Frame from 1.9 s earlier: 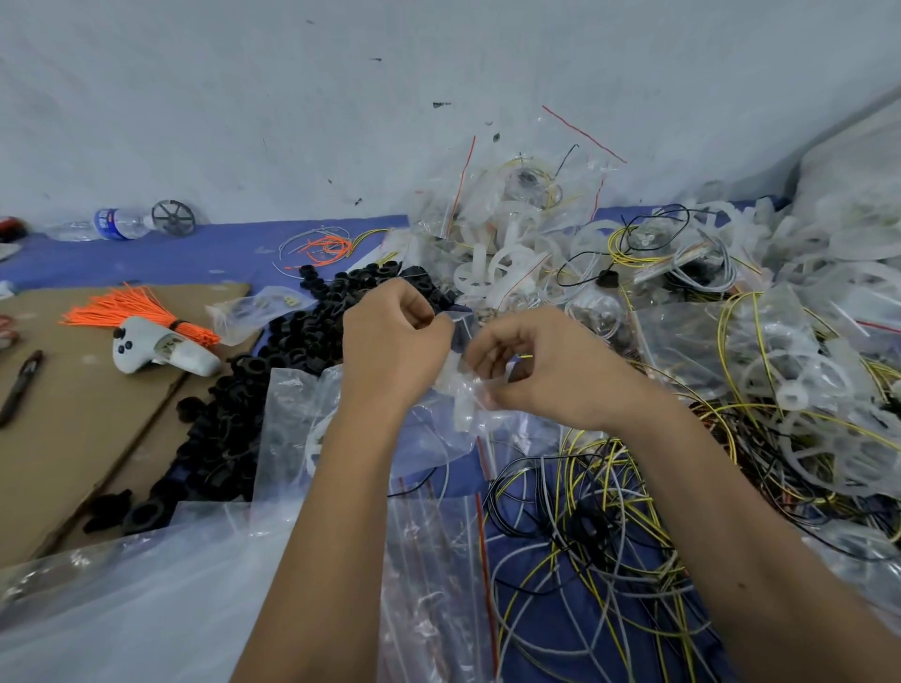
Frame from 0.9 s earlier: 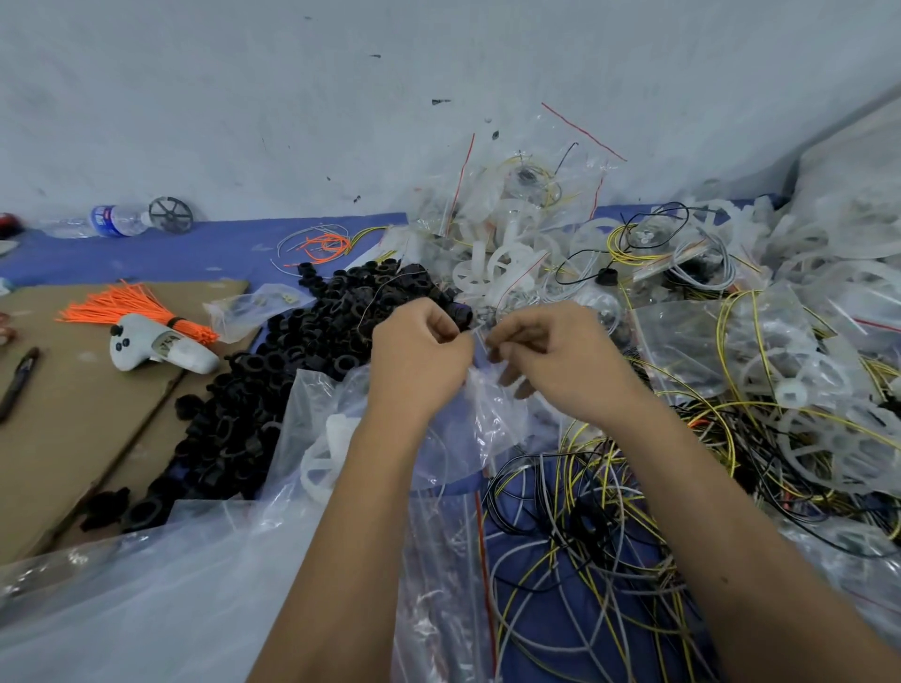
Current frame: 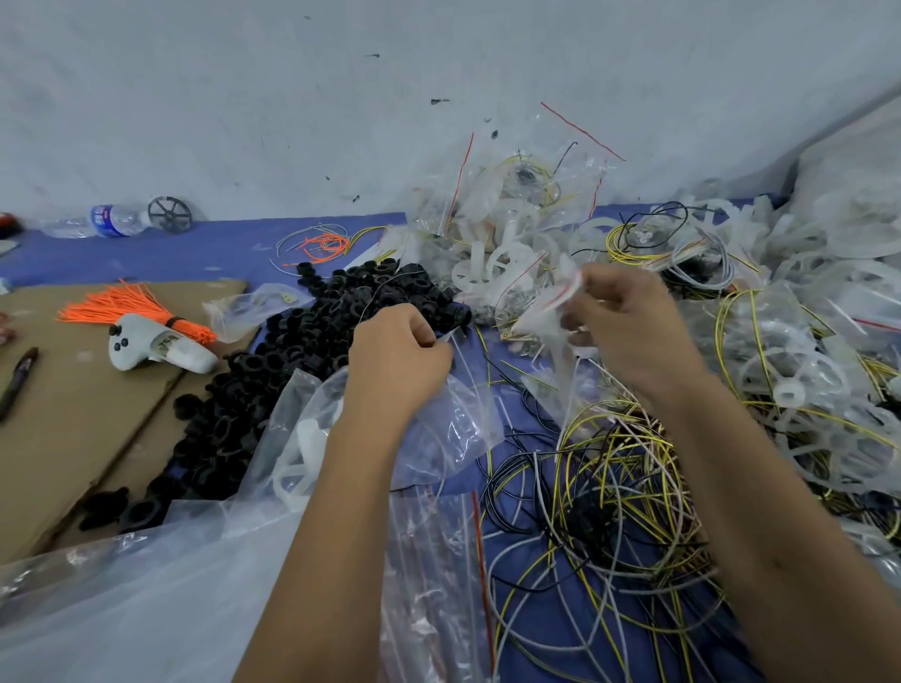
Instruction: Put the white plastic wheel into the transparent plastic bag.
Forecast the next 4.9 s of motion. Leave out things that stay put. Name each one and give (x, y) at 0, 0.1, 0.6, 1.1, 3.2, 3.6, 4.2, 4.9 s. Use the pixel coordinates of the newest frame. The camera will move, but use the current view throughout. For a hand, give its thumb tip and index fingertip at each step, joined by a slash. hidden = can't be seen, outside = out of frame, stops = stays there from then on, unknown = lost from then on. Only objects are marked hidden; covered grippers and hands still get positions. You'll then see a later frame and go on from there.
large transparent plastic bag: (408, 434) (408, 433) (409, 431) (409, 432) (377, 452) (388, 447) (382, 444) (410, 429)
white plastic wheel part: (310, 444) (310, 443) (310, 440) (317, 435) (338, 461) (342, 456) (297, 442) hidden
small zip bag with red strip: (552, 321) (575, 298) (585, 292) (518, 329) hidden hidden hidden hidden
black plastic ring: hidden hidden hidden hidden hidden hidden (459, 351) (495, 379)
left hand: (434, 346)/(433, 347) (435, 347)/(435, 348) (429, 347)/(428, 348) (455, 321)/(446, 328) (526, 337)/(528, 338) (476, 347)/(473, 350) (446, 377)/(434, 372) (455, 316)/(461, 314)
right hand: (562, 286)/(551, 303) (584, 273)/(566, 273) (581, 266)/(540, 257) (493, 329)/(472, 324) unknown

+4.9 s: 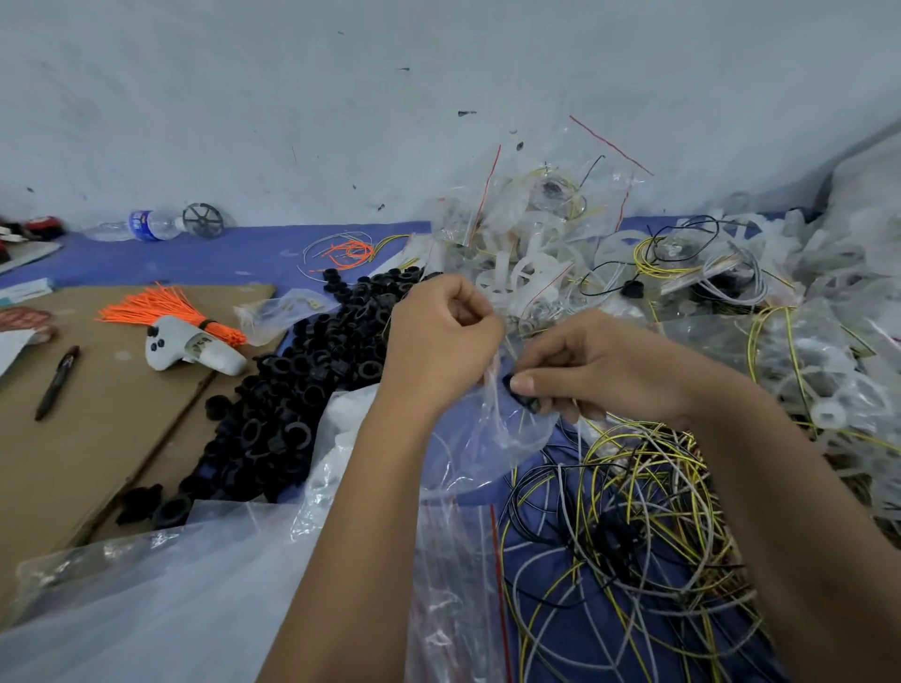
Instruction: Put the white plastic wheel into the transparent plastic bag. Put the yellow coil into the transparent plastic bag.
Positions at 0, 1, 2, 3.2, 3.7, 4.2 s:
large transparent plastic bag: (436, 437) (453, 448) (456, 450) (433, 447) stops
white plastic wheel part: hidden hidden (404, 424) (386, 427) stops
black plastic ring: (522, 390) (432, 475) hidden hidden hidden hidden
grey-white wire coil: (731, 276) (731, 276) (735, 277) (578, 362) (552, 311) (556, 342)
left hand: (483, 326)/(489, 324) (444, 288)/(442, 315) (602, 388)/(577, 418) (539, 343)/(546, 357) (510, 321)/(524, 332) (522, 342)/(522, 342)
right hand: (511, 378)/(524, 397) (486, 456)/(465, 476) (685, 340)/(676, 304) (591, 346)/(590, 365) (545, 319)/(542, 318) (566, 338)/(553, 336)

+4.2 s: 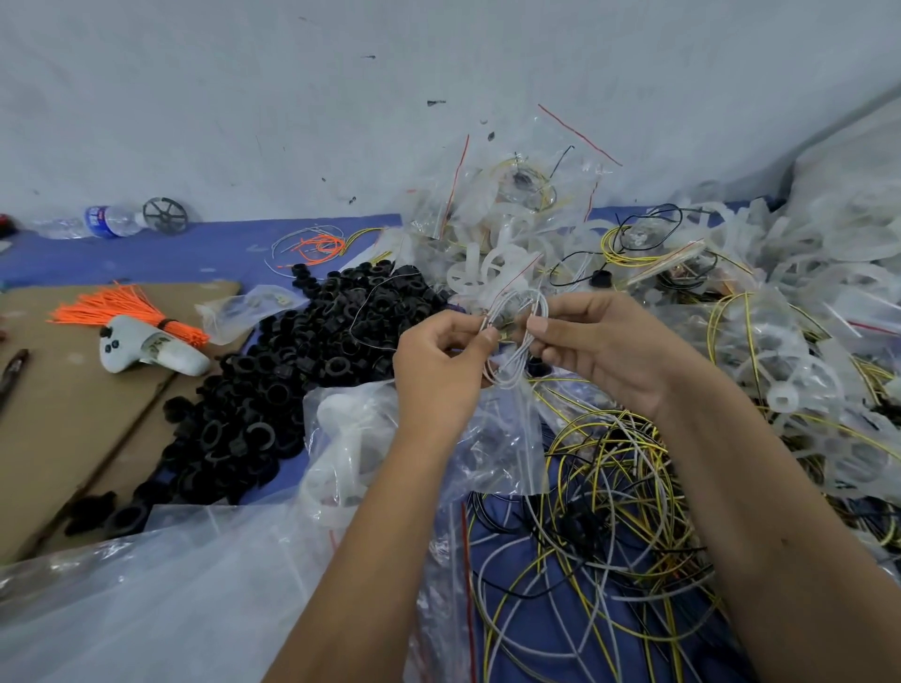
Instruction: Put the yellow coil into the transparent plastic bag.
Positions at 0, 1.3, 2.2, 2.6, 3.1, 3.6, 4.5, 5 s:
large transparent plastic bag: (401, 444) (390, 442) (435, 440) (445, 420) (448, 432) (432, 427) (423, 430) (435, 417)
white plastic wheel part: (349, 423) (348, 427) hidden hidden hidden (384, 411) (383, 410) (374, 419)
grey-white wire coil: (515, 332) hidden (466, 452) (457, 440) (472, 439) hidden hidden hidden
left hand: (489, 334)/(489, 334) (504, 315)/(495, 332) (519, 334)/(506, 350) (470, 320)/(463, 339) (506, 310)/(497, 331) (548, 370)/(543, 388) (538, 380)/(530, 397) (648, 419)/(625, 424)
right hand: (530, 329)/(518, 327) (542, 389)/(509, 384) (524, 407)/(491, 389) (530, 361)/(517, 384) (514, 365)/(515, 388) (595, 308)/(581, 315) (585, 306)/(561, 292) (586, 326)/(567, 310)

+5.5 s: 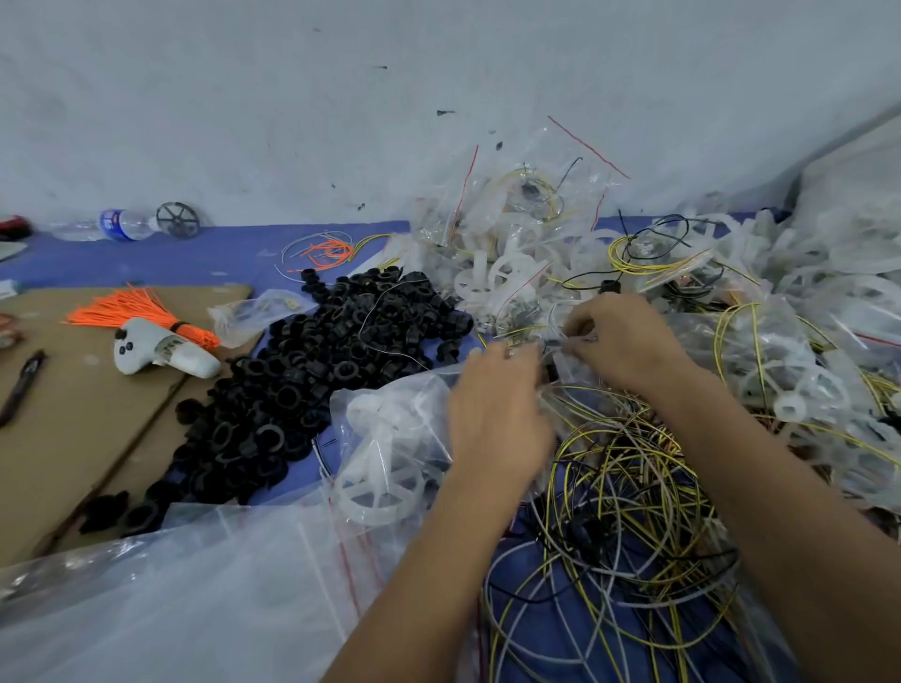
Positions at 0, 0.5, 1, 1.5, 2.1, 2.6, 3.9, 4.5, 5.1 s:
large transparent plastic bag: (429, 430) (400, 431) (430, 432) (426, 432) (407, 432) (449, 433) (458, 425) (429, 430) (427, 434)
white plastic wheel part: (383, 423) (362, 421) (386, 411) (381, 413) (368, 415) (375, 415) hidden (375, 418) (373, 419)
small white wire coil: (570, 342) (567, 369) (567, 369) (567, 369) hidden hidden hidden hidden hidden
black wire coil: (690, 282) (686, 280) (682, 279) (670, 267) (628, 280) (582, 334) (528, 296) (558, 278) (610, 281)
left hand: (542, 401)/(539, 379) (491, 387)/(492, 376) (551, 381)/(545, 376) (544, 381)/(540, 376) (508, 374)/(504, 369) (554, 334)/(529, 364) (503, 312)/(506, 307) (537, 308)/(537, 312) (562, 348)/(533, 358)
right hand: (566, 342)/(568, 339) (609, 289)/(588, 269) (683, 294)/(679, 274) (672, 269)/(669, 260) (655, 254)/(651, 261) (585, 290)/(581, 288) (554, 292)/(530, 302) (586, 266)/(573, 242) (626, 275)/(628, 258)

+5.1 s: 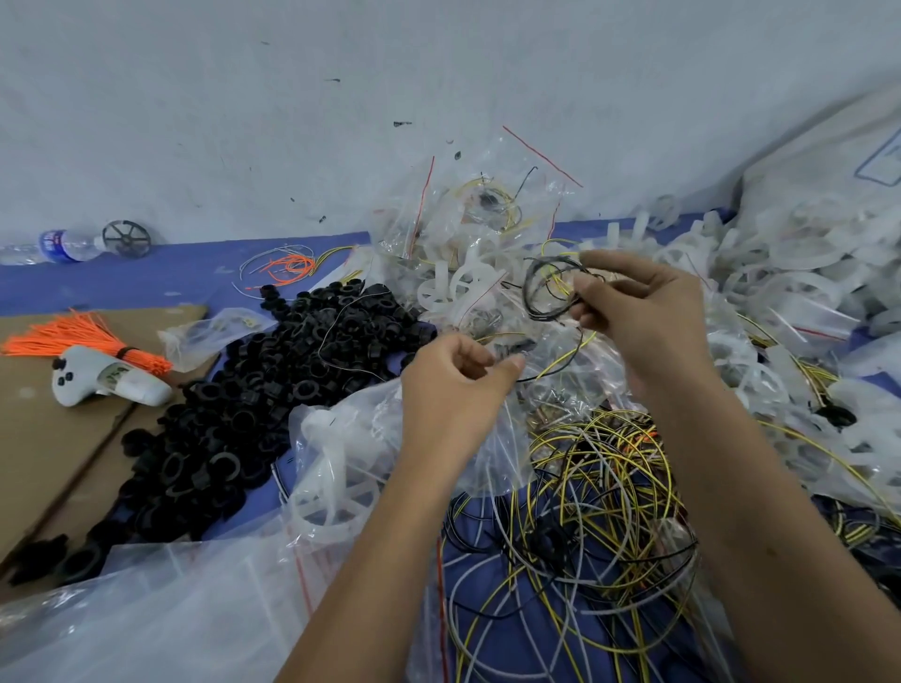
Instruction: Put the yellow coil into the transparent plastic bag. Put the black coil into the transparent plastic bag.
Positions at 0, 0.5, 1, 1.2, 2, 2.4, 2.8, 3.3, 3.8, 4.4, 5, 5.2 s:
large transparent plastic bag: (387, 451) (385, 451) (414, 441) (413, 444) (416, 449) (428, 450) (429, 449) (428, 448) (423, 447) (398, 449) stops
grey-white wire coil: hidden hidden hidden hidden (412, 472) (432, 469) (437, 470) (434, 469) (434, 466) hidden hidden hidden
black wire coil: (558, 289) (553, 325) (496, 376) (491, 378) (415, 461) (435, 460) (437, 461) (437, 460) (434, 459) hidden hidden hidden
yellow wire coil: (579, 279) (579, 279) (579, 279) (579, 279) (579, 279) (579, 279) (579, 279) (585, 287) (625, 253) (619, 236) (519, 332) (526, 321)
loosely looped black wire: hidden hidden (580, 281) (580, 281) (580, 281) (580, 281) (580, 281) (582, 288) (616, 238) (640, 193) (513, 334) (543, 302)
left hand: (519, 356)/(491, 367) (462, 385)/(468, 389) (457, 357)/(456, 366) (459, 356)/(458, 366) (471, 351)/(468, 361) (477, 374)/(475, 386) (482, 374)/(479, 386) (478, 376)/(478, 387) (468, 377)/(465, 386) (505, 323)/(500, 310) (511, 352)/(525, 369) (460, 354)/(466, 347)
right hand: (576, 281)/(577, 264) (575, 308)/(572, 298) (501, 365)/(494, 355) (485, 374)/(481, 363) (439, 438)/(449, 417) (566, 315)/(557, 304) (578, 343)/(570, 331) (604, 303)/(601, 292) (668, 230)/(653, 237) (675, 193)/(659, 198) (545, 305)/(540, 314) (583, 284)/(573, 293)

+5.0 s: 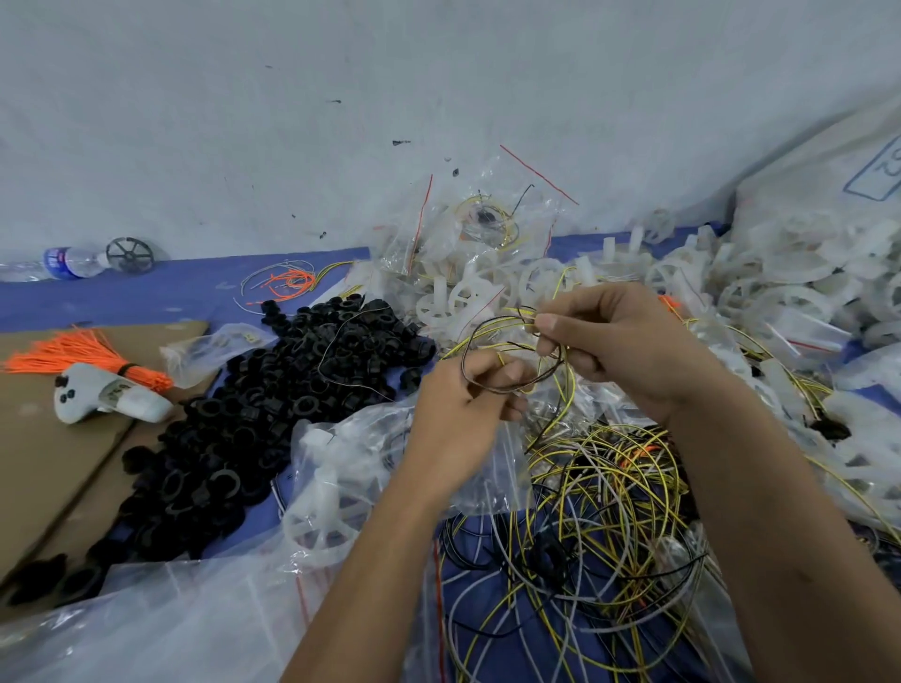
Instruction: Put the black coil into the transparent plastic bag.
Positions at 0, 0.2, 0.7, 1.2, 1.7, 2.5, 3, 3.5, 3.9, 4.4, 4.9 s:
yellow wire coil: (514, 352) (522, 339) (537, 353) (518, 352) (532, 387) (553, 388) (542, 375) (588, 331) (615, 280) (623, 240) (584, 252)
loosely looped black wire: (510, 352) (539, 320) (536, 395) (510, 373) (524, 401) (542, 409) (558, 361) (572, 346) (542, 387) stops
left hand: (508, 368)/(523, 384) (458, 370)/(464, 363) (510, 363)/(528, 368) (449, 349)/(467, 334) (507, 439)/(534, 400) (549, 449)/(521, 452) (515, 443)/(515, 444) (532, 379)/(525, 362) (548, 320)/(536, 351) (495, 354)/(475, 337) (543, 312)/(531, 359)
right hand: (541, 322)/(536, 331) (578, 301)/(569, 310) (535, 345)/(530, 353) (573, 315)/(559, 324) (549, 383)/(560, 369) (581, 393)/(571, 391) (562, 442)/(560, 381) (616, 336)/(621, 363) (652, 250)/(630, 286) (689, 229)/(672, 264) (617, 222)/(602, 261)

